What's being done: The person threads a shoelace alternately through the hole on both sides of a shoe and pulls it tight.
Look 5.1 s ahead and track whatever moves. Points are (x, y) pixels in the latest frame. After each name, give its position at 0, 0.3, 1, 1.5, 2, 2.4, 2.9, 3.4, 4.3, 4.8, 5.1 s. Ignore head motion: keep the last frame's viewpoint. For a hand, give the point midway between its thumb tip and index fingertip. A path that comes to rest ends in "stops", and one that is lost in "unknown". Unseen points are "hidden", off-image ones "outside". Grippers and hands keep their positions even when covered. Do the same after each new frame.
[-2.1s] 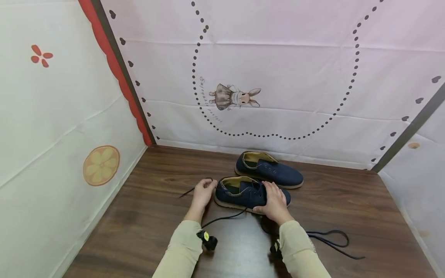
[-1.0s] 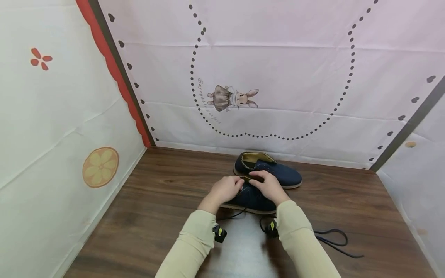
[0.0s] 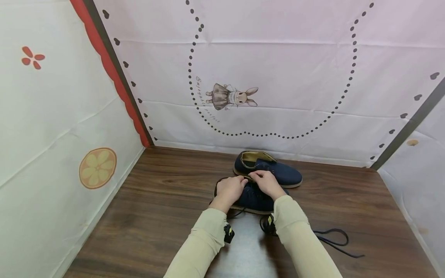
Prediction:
navy blue shoe: (251, 197) (250, 198) (251, 196) (252, 196) (251, 196) (251, 196) (253, 196) (254, 196) (251, 167) stops
navy blue shoe: (268, 168) (268, 168) (268, 168) (268, 168) (268, 168) (268, 168) (267, 168) (269, 163) (290, 185) (259, 189) (257, 188)
dark shoelace: (249, 184) (248, 182) (254, 161) (255, 159) (241, 172) (243, 181) (249, 188) (250, 189) (255, 158) stops
left hand: (237, 179) (235, 180) (227, 182) (227, 184) (208, 150) (172, 172) (227, 188) (226, 196) (231, 181) unknown
right hand: (241, 174) (238, 174) (263, 136) (268, 124) (235, 157) (278, 181) (274, 168) (270, 170) (295, 191) (263, 193) (264, 191)

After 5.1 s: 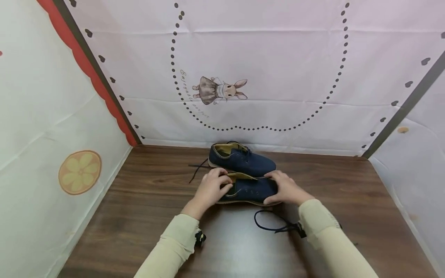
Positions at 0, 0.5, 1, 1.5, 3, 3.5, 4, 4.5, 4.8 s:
dark shoelace: (287, 226) (287, 226) (285, 230) (258, 231) (255, 224) (262, 225) (262, 188) (255, 210) (252, 200)
left hand: (220, 180) (214, 179) (224, 185) (235, 191) (242, 202) (242, 200) (249, 194) (240, 166) (237, 154)
right hand: (257, 187) (297, 214) (269, 226) (244, 199) (245, 199) (263, 160) (263, 143) (253, 171) (252, 171)

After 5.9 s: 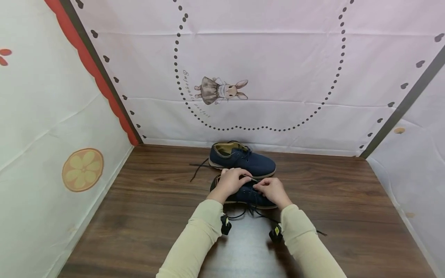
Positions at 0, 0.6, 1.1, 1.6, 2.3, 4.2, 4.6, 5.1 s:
dark shoelace: (252, 205) (252, 206) (250, 205) (252, 196) (254, 181) (252, 183) (248, 184) (248, 194)
left hand: (243, 177) (242, 173) (236, 183) (234, 183) (235, 180) unknown
right hand: (246, 186) (247, 183) (242, 181) (259, 148) (271, 125) (261, 173) (252, 176) (257, 163)

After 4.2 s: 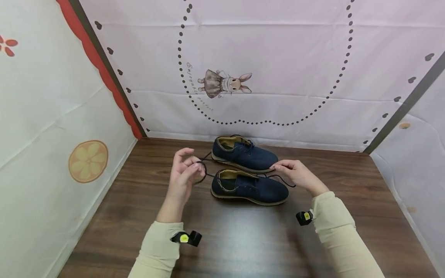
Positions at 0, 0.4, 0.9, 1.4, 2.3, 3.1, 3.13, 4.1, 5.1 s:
dark shoelace: (254, 177) (251, 178) (250, 188) (251, 192) (248, 196) (248, 193) (248, 193) hidden (253, 207)
right hand: (264, 167) (255, 171) (260, 158) (249, 180) (243, 191) (257, 180) (257, 180) (254, 185) (257, 203)

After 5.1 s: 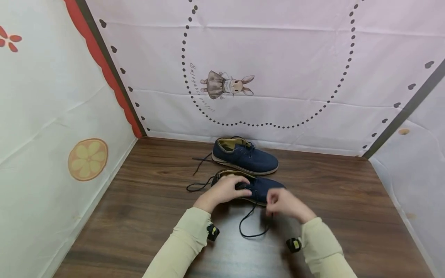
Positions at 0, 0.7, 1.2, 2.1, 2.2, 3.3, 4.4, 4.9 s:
dark shoelace: (253, 208) (254, 184) (254, 183) (252, 179) (252, 180) hidden (251, 184) (251, 184)
left hand: (240, 184) (238, 179) (239, 179) (213, 158) (197, 151) unknown
right hand: (257, 204) (247, 171) (246, 170) (256, 190) stops

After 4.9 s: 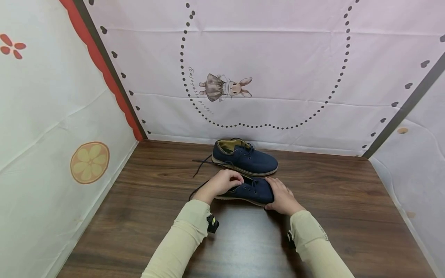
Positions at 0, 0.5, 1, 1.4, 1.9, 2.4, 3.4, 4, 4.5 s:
left hand: (233, 182) (236, 182) (219, 173) (162, 166) (192, 199) (186, 184) (232, 178) (232, 174) (228, 170)

